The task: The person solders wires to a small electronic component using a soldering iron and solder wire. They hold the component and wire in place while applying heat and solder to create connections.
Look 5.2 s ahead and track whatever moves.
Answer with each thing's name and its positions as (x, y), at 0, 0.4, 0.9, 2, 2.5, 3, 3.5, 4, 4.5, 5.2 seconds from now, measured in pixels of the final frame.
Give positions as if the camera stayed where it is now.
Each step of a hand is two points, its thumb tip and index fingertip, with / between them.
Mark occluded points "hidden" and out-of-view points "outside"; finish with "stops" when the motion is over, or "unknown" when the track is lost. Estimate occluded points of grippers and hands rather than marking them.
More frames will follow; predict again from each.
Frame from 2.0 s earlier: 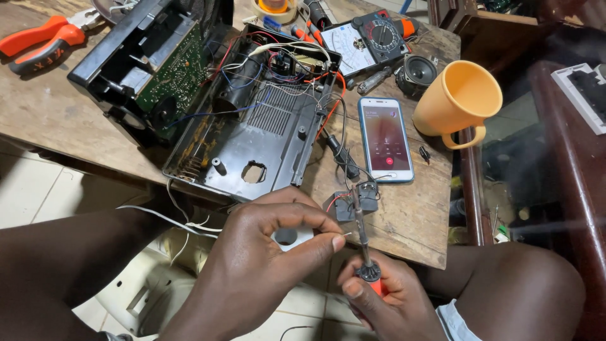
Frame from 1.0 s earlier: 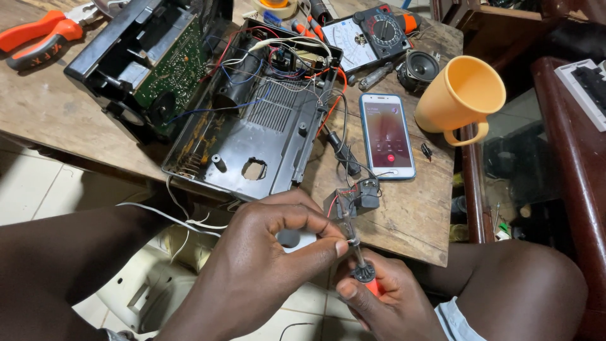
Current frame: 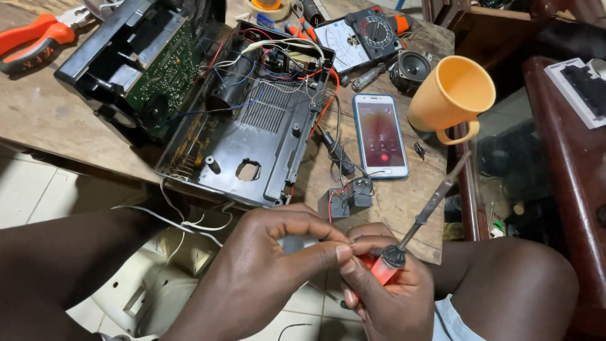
soldering iron: (394, 256) (400, 253) (406, 251) (402, 253) (413, 263) (413, 270) (409, 275) (418, 262) (403, 257) (403, 254)
white spool of solder wire: (295, 244) (304, 245) (307, 242) (304, 249) (303, 250) (304, 253) (307, 256) (308, 261) stops
long orange-red wire: hidden (358, 243) (365, 244) (357, 254) (353, 255) (351, 255) (354, 256) (354, 262) (351, 270) (350, 269)
left hand: (349, 247)/(353, 249) (350, 244)/(348, 250) (356, 247)/(340, 224) (351, 257)/(356, 257) (336, 258)/(346, 261) (336, 259)/(343, 262) (337, 262)/(347, 263) (342, 265)/(340, 272) (347, 272)/(341, 277) (348, 269)/(344, 279)
right hand: (345, 252)/(352, 257) (351, 251)/(357, 255) (358, 250)/(364, 255) (350, 255)/(357, 257) (363, 259)/(362, 256) (360, 260)/(362, 248) (360, 253)/(362, 253) (375, 258)/(364, 256) (366, 264)/(355, 272) (359, 265)/(356, 274)

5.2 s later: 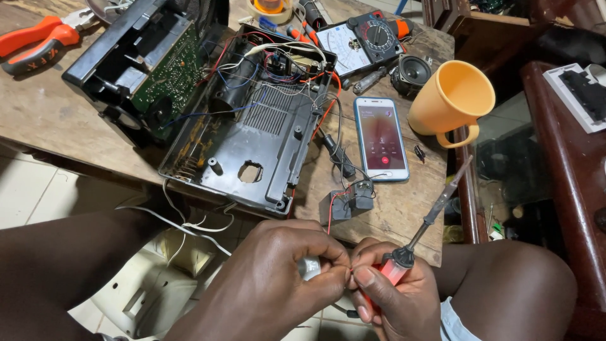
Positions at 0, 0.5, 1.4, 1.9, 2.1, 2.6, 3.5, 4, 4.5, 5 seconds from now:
soldering iron: (403, 257) (403, 255) (404, 254) (408, 252) (409, 255) (409, 255) (415, 249) (398, 262) (360, 265) (361, 270)
white spool of solder wire: (309, 267) (309, 266) (300, 251) (311, 254) (313, 257) (317, 261) (322, 261) (298, 249) (295, 245) (293, 245)
long orange-red wire: (351, 271) (353, 268) (354, 259) (355, 258) (356, 259) (360, 262) (367, 250) (348, 233) stops
left hand: (349, 271)/(345, 281) (343, 270)/(346, 274) (342, 255)/(343, 257) (350, 263)/(347, 255) (346, 264)/(351, 256) (352, 266)/(352, 257) (365, 251)/(358, 249) (339, 239)/(345, 229) (345, 238)/(349, 230) (343, 241)/(349, 235)
right hand: (360, 268)/(357, 276) (361, 261)/(359, 277) (366, 255)/(359, 264) (369, 253)/(362, 258) (369, 257)/(364, 259) (371, 257)/(364, 261) (377, 248)/(368, 268) (378, 268)/(353, 266) (335, 264)/(323, 269) (339, 272)/(333, 285)

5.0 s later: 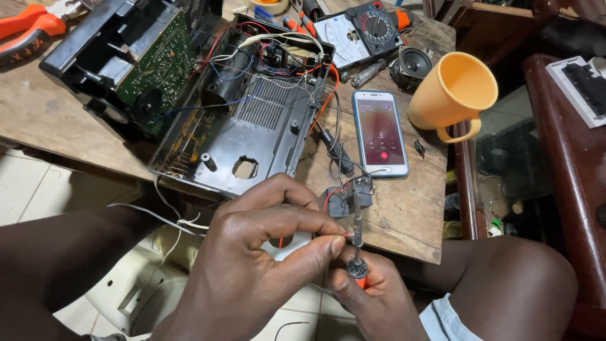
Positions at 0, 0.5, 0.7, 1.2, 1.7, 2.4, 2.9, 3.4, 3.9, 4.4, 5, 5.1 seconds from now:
soldering iron: (358, 268) (357, 270) (357, 271) (357, 272) (355, 273) (357, 274) (354, 272) (351, 271) (356, 269) (369, 267) (411, 254) (423, 251)
white spool of solder wire: (286, 244) (286, 243) (287, 243) (292, 246) (291, 245) (290, 248) (296, 249) (302, 251) (302, 252) (300, 250) (275, 226) (264, 223)
long orange-red wire: (345, 235) (344, 233) (344, 232) (344, 233) (344, 234) (342, 235) hidden hidden hidden (346, 228) (315, 224) (310, 224)
left hand: (339, 239)/(345, 233) (343, 237)/(344, 229) (341, 237)/(343, 229) (341, 237)/(341, 233) (332, 238)/(340, 233) (330, 239)/(338, 233) (328, 215)/(318, 231) (330, 221)/(324, 229) (329, 224)/(327, 231) (337, 233)/(338, 226) (336, 223)/(331, 224) (326, 216)/(319, 217)
right hand: (335, 271)/(329, 284) (337, 277)/(340, 291) (336, 277)/(347, 293) (334, 279)/(352, 296) (333, 277)/(348, 297) (334, 279)/(344, 297) (332, 279)/(351, 294) (320, 276)/(342, 294) (326, 273)/(346, 291) (343, 271)/(355, 287) (367, 258)/(361, 254) (378, 253)/(373, 247)

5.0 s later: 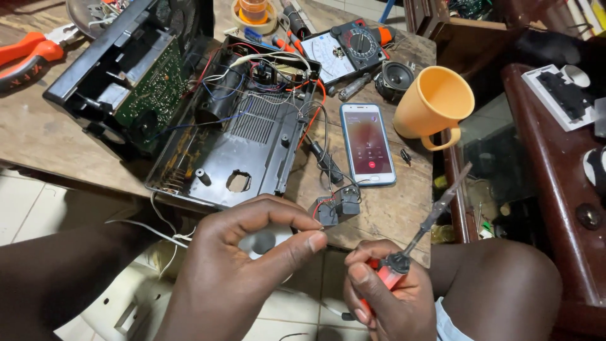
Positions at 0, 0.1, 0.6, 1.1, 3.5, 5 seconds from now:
soldering iron: (398, 262) (409, 259) (441, 243) (442, 191) (443, 211) (411, 220)
white spool of solder wire: (265, 242) (254, 239) (105, 181) (28, 114) (74, 130) (74, 130)
short red wire: (317, 209) (317, 209) (317, 209) (317, 209) (317, 209) (332, 185)
long orange-red wire: (308, 240) (304, 240) (283, 240) stops
left hand: (322, 236)/(318, 237) (312, 230)/(306, 231) (75, 175)/(79, 128) (56, 107)/(22, 85) (122, 284)/(139, 253) (333, 172)/(334, 184)
right hand: (356, 267)/(351, 264) (367, 263)/(362, 257) (401, 236)/(393, 251) (410, 192)/(393, 207) (409, 201)/(400, 209) (376, 221)/(383, 230)

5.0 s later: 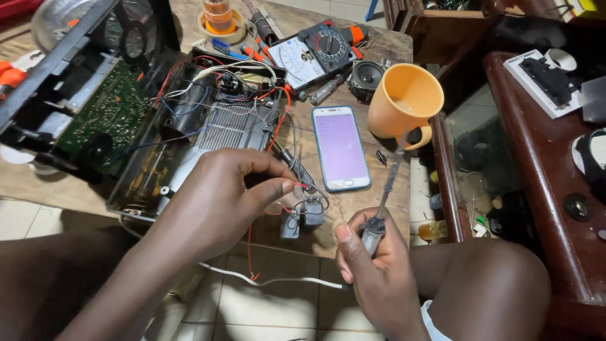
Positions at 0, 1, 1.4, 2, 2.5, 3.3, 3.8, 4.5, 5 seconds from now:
soldering iron: (376, 225) (359, 204) (366, 205) (359, 217) (410, 197) (390, 194) (369, 198) stops
small black battery pack with leads: (302, 217) (291, 215) (290, 217) (290, 212) (285, 208) stops
short red wire: (292, 194) (290, 207) (285, 206) (273, 192) (270, 190) (271, 188) (272, 186) (279, 191) (285, 196)
left hand: (290, 182)/(294, 193) (287, 191)/(296, 200) (280, 188)/(289, 197) (258, 191)/(268, 199) (257, 192)/(265, 199) (257, 192)/(266, 193) (256, 189)/(265, 192) (263, 194)/(272, 199) (267, 195)/(280, 199)
right hand: (340, 229)/(349, 237) (317, 216)/(326, 227) (329, 223)/(328, 219) (321, 217)/(324, 201) (373, 195)/(372, 196) (363, 200)/(364, 199) (347, 209)/(346, 205) stops

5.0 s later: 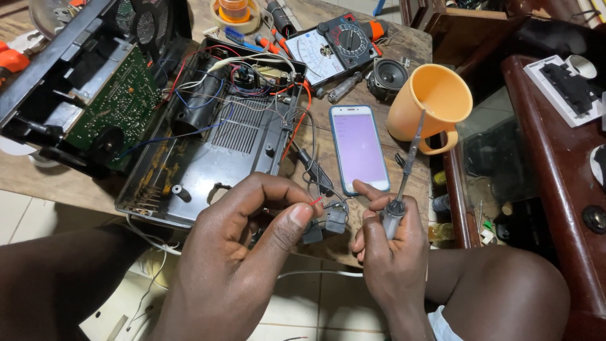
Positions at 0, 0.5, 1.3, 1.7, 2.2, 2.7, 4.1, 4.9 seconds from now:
soldering iron: (396, 207) (398, 208) (393, 206) (399, 208) (393, 181) (434, 222) (404, 240) (434, 210)
small black battery pack with leads: (326, 224) (326, 224) (326, 224) (326, 224) (326, 224) (326, 224) (335, 222) (341, 223)
short red wire: (313, 203) (321, 206) (325, 215) (326, 215) (328, 220) (322, 219) (319, 190) (319, 192)
left hand: (305, 206)/(315, 209) (310, 212)/(316, 216) (313, 221)/(320, 219) (313, 221)/(320, 219) (316, 226)/(318, 224) (307, 225)/(315, 224) (327, 217)/(326, 213) (334, 217)/(333, 214)
right hand: (370, 214)/(374, 214) (372, 213)/(376, 213) (369, 213)/(372, 213) (371, 213)/(377, 214) (365, 196)/(374, 195) (385, 218)/(404, 234) (340, 248)/(378, 247) (396, 214)/(410, 219)

